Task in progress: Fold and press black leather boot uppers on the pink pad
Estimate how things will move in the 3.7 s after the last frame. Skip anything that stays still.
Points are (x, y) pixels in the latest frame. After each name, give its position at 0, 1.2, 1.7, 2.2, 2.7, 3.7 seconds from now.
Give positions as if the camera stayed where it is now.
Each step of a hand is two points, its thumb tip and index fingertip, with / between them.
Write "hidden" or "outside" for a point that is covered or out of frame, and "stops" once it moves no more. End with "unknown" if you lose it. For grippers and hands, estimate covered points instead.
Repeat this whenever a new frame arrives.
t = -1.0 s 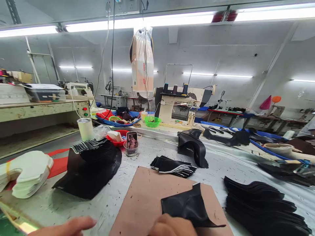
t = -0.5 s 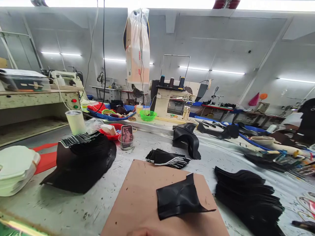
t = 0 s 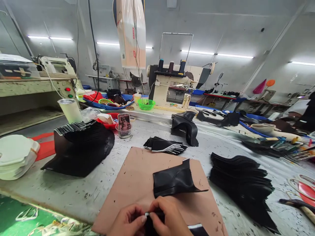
glossy black leather upper piece: (175, 180) (175, 180) (174, 179) (172, 193) (171, 194) (175, 193)
large curved black leather panel: (157, 224) (172, 232) outside outside outside outside

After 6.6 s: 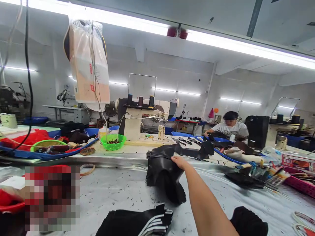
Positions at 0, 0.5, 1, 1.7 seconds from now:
glossy black leather upper piece: (161, 164) (167, 172) stops
right hand: (169, 149)/(169, 147) outside/(122, 229) outside unknown

